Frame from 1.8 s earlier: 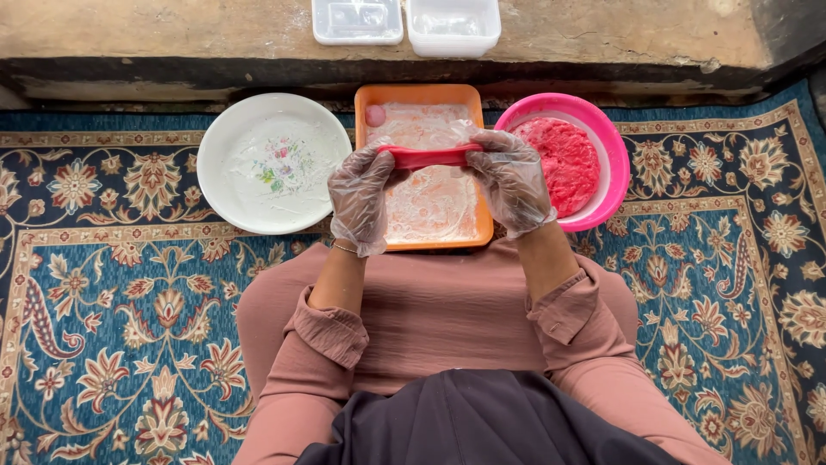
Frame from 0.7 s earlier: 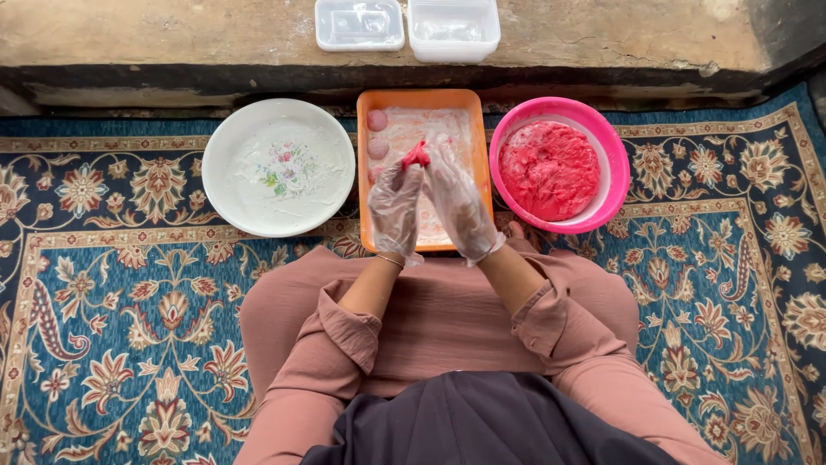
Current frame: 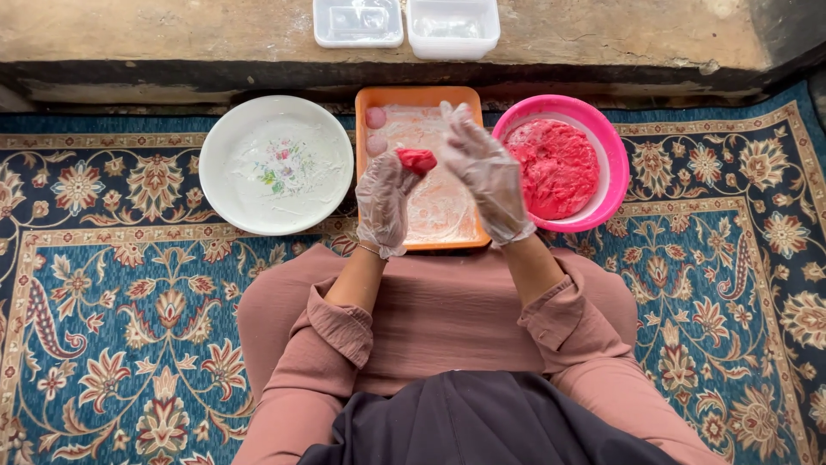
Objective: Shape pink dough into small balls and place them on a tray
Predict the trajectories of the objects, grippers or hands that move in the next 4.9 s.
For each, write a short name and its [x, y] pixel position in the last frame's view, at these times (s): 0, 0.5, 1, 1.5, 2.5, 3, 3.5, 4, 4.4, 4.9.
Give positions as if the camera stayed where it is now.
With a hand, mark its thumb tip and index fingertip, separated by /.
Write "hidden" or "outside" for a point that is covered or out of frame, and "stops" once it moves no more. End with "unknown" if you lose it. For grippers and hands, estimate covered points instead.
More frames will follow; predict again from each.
small piece of pink dough: [416, 160] [425, 165] [420, 161] [422, 155] [421, 146] [401, 151] [416, 167] [420, 161] [420, 157] [428, 152]
left hand: [406, 155]/[404, 149] [427, 166]/[417, 157] [402, 156]/[395, 152] [384, 148]/[379, 147] [413, 156]/[405, 150] [398, 146]/[394, 137] [428, 168]/[416, 156] [400, 152]/[392, 152] [384, 148]/[385, 152] [378, 145]/[381, 147]
right hand: [435, 152]/[457, 111] [417, 178]/[429, 154] [440, 162]/[449, 145] [461, 154]/[471, 139] [468, 144]/[444, 136] [445, 152]/[445, 129] [419, 176]/[430, 146] [447, 162]/[456, 140] [458, 154]/[467, 137] [476, 135]/[477, 128]

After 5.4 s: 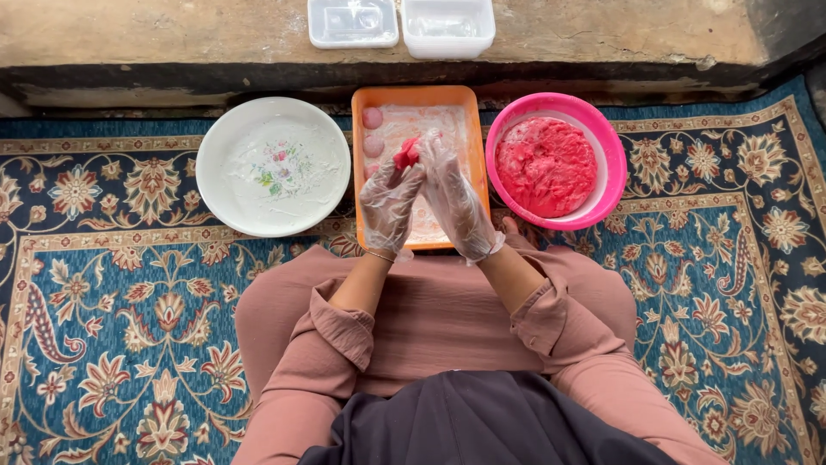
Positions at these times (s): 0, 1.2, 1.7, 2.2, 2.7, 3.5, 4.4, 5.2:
small piece of pink dough: [409, 152] [422, 167] [420, 161] [416, 158] [422, 146] [400, 158] [418, 169] [424, 159]
left hand: [428, 160]/[411, 143] [426, 168]/[416, 163] [395, 151]/[393, 151] [371, 150]/[373, 148] [385, 151]/[383, 141] [396, 154]/[394, 146] [414, 160]/[404, 150] [383, 154]/[378, 145]
right hand: [468, 147]/[427, 128] [423, 171]/[437, 146] [444, 157]/[459, 139] [462, 147]/[471, 135] [476, 134]/[465, 124] [443, 158]/[457, 122] [440, 173]/[446, 157] [466, 152]/[474, 135]

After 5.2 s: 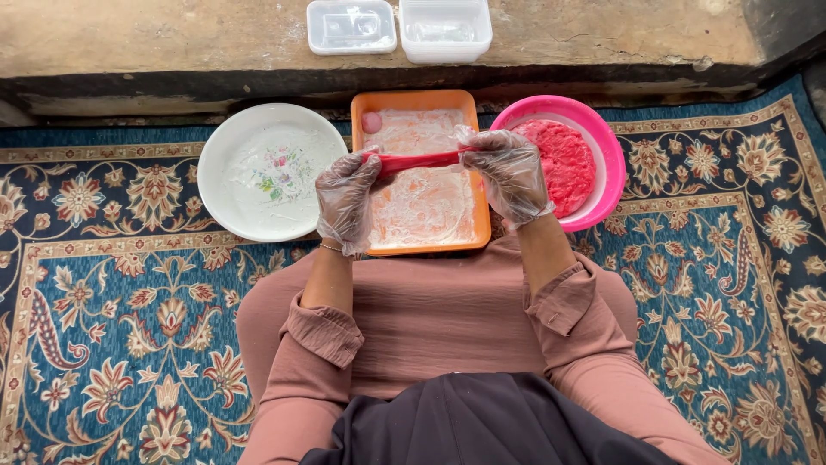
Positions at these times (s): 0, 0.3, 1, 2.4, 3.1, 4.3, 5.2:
small piece of pink dough: [421, 161] [425, 156] [392, 160] [419, 171] [418, 160] [393, 161] [418, 168]
left hand: [381, 157]/[375, 148] [379, 150]/[385, 149] [397, 154]/[390, 144] [411, 166]/[404, 154] [378, 157]/[376, 150] [395, 163]/[387, 150] [411, 164]/[402, 156]
right hand: [463, 154]/[470, 137] [468, 140]/[468, 134] [454, 151]/[418, 141] [426, 174]/[432, 152] [457, 155]/[463, 138] [433, 163]/[403, 143] [429, 175]/[439, 147]

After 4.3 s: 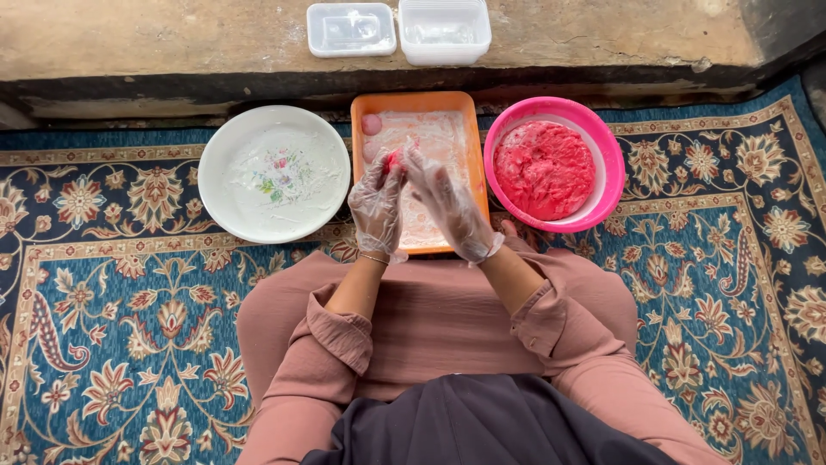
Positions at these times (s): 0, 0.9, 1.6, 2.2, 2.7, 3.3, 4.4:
small piece of pink dough: [394, 163] [418, 169] [423, 158] [417, 146] [389, 164] [420, 177] [427, 164]
left hand: [396, 165]/[387, 152] [412, 165]/[402, 158] [380, 154]/[375, 150] [378, 154]/[379, 149] [399, 160]/[384, 151] [427, 177]/[417, 160] [391, 165]/[383, 158]
right hand: [433, 164]/[403, 145] [430, 177]/[439, 149] [461, 153]/[473, 133] [500, 122]/[466, 121] [457, 159]/[406, 153] [410, 185]/[418, 150] [473, 160]/[473, 142]

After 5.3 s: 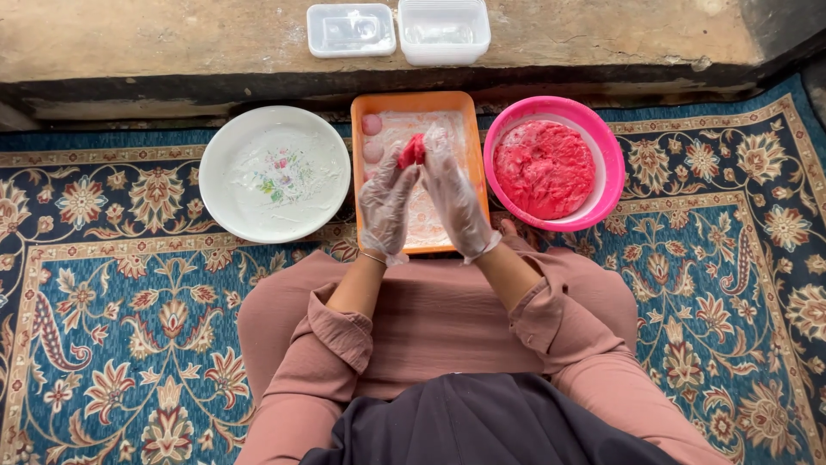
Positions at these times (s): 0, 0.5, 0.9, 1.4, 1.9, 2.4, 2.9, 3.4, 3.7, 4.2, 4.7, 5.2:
small piece of pink dough: [413, 151] [393, 162] [413, 173] [414, 173] [415, 170] [423, 160] [421, 142] [393, 161] [413, 170] [420, 170] [421, 164] [419, 157]
left hand: [416, 165]/[401, 139] [385, 160]/[385, 148] [423, 169]/[412, 157] [405, 170]/[400, 161] [392, 164]/[385, 156] [383, 159]/[376, 150] [392, 156]/[395, 141] [396, 157]/[393, 144] [407, 166]/[401, 151] [417, 168]/[404, 161] [396, 158]/[394, 150] [372, 155]/[376, 147]
right hand: [447, 155]/[416, 132] [440, 132]/[428, 141] [406, 186]/[408, 160] [434, 180]/[437, 166] [450, 166]/[454, 156] [472, 145]/[473, 137] [480, 123]/[450, 112] [452, 155]/[419, 134] [416, 162]/[437, 117] [427, 161]/[426, 157] [456, 149]/[454, 152] [477, 137]/[467, 138]

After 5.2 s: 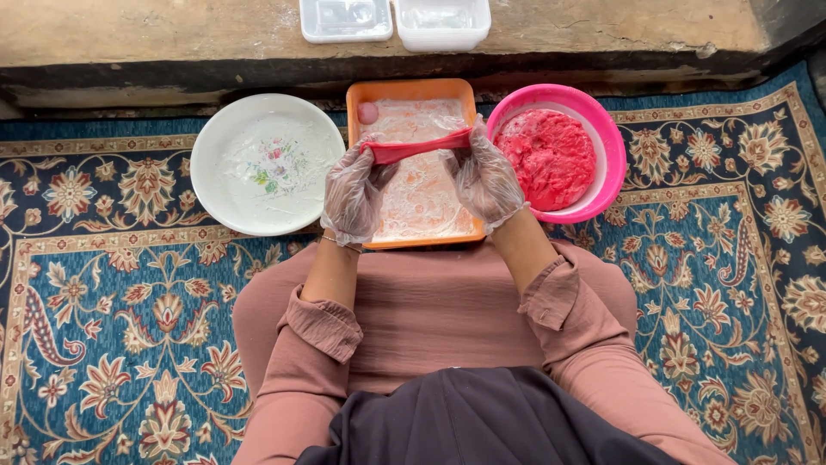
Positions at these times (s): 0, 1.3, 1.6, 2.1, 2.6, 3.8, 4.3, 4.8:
small piece of pink dough: [417, 147] [418, 161] [421, 163] [416, 159] [413, 154] [403, 163] [416, 160] [407, 163]
left hand: [368, 146]/[373, 137] [406, 153]/[401, 141] [425, 159]/[413, 152] [396, 147]/[393, 149] [376, 145]/[383, 146] [421, 162]/[408, 151] [404, 141]/[409, 136] [414, 161]/[407, 150]
right hand: [476, 127]/[466, 127] [391, 163]/[414, 143] [415, 156]/[423, 148] [436, 150]/[440, 146] [450, 143]/[454, 141] [411, 179]/[416, 137] [406, 172]/[414, 131] [424, 176]/[429, 158]

